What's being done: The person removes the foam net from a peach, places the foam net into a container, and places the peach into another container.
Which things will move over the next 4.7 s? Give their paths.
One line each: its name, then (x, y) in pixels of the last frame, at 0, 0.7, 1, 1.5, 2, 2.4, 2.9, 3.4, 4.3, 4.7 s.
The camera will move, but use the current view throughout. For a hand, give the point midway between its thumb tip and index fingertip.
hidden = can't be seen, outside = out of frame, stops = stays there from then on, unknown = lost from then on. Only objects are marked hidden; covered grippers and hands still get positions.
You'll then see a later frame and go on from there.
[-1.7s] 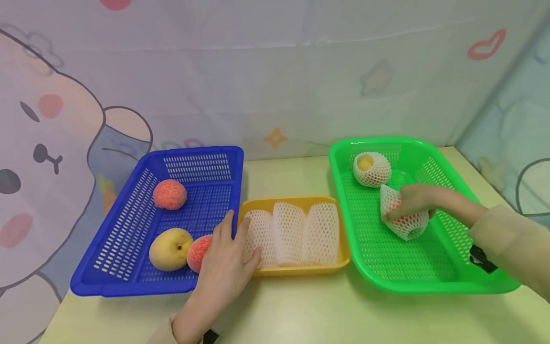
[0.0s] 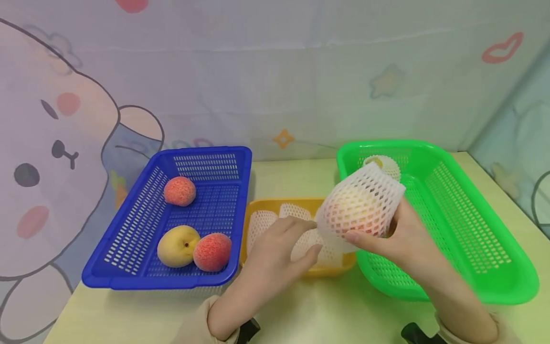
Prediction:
red and cream peach: (357, 212) (325, 215) (317, 220) (311, 222) (303, 223) (273, 223) (207, 212) (208, 215) (217, 221) (215, 221)
white foam net: (361, 206) (331, 212) (327, 214) (328, 216) (327, 217) (328, 212) (315, 200) (309, 220) (310, 228) (309, 228)
left hand: (313, 234) (312, 224) (311, 223) (305, 223) (297, 223) (274, 220) (212, 206) (209, 208) (212, 218) (212, 217)
right hand: (348, 205) (325, 205) (332, 199) (340, 200) (345, 203) (352, 202) (328, 216) (300, 240) (299, 244) (311, 241)

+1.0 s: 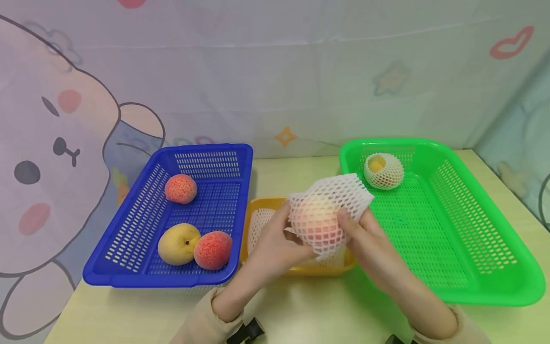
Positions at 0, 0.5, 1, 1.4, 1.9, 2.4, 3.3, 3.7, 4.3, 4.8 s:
red and cream peach: (318, 220) (312, 221) (304, 222) (274, 222) (208, 210) (209, 213) (218, 220) (216, 219) (204, 217) (204, 217)
white foam net: (328, 213) (330, 215) (329, 217) (330, 212) (317, 198) (310, 219) (311, 227) stops
left hand: (312, 222) (306, 222) (298, 222) (275, 218) (212, 205) (210, 206) (213, 216) (213, 215) (240, 221) (255, 232)
right hand: (333, 198) (341, 199) (347, 203) (354, 201) (330, 215) (301, 239) (300, 243) (312, 240) (333, 239) (382, 209)

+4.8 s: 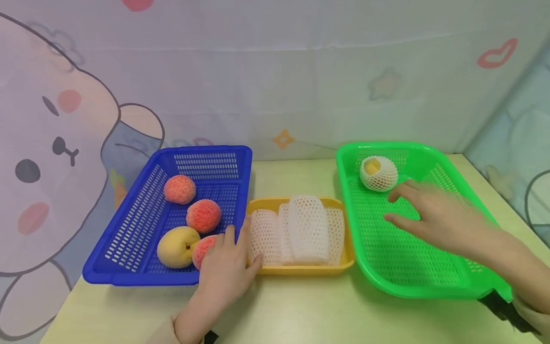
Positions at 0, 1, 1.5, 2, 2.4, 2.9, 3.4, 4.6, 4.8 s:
yellow peach with red blush: (377, 173) (376, 175) (374, 175) (375, 171) (373, 166) (379, 179) (369, 204) (328, 213) (323, 215)
white foam net: (379, 175) (375, 177) (371, 177) (372, 173) (371, 168) (377, 181) (368, 205) (325, 216) (321, 219)
left hand: (254, 231) (256, 232) (255, 232) (255, 231) (256, 231) (255, 230) (268, 213) (299, 220) (303, 224)
right hand: (378, 208) (362, 171) (360, 175) (361, 171) (361, 168) (365, 181) (358, 205) (323, 203) (320, 206)

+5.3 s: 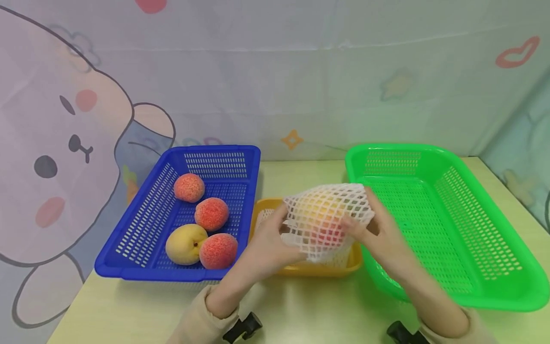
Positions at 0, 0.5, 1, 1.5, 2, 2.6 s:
yellow peach with red blush: (322, 219) (313, 219) (308, 221) (234, 221) (145, 218) (154, 223)
white foam net: (327, 220) (323, 219) (326, 218) (344, 201) (283, 208) (288, 228)
left hand: (303, 227) (296, 221) (294, 225) (233, 222) (152, 217) (157, 214)
right hand: (334, 201) (339, 210) (346, 213) (360, 202) (292, 219) (265, 246)

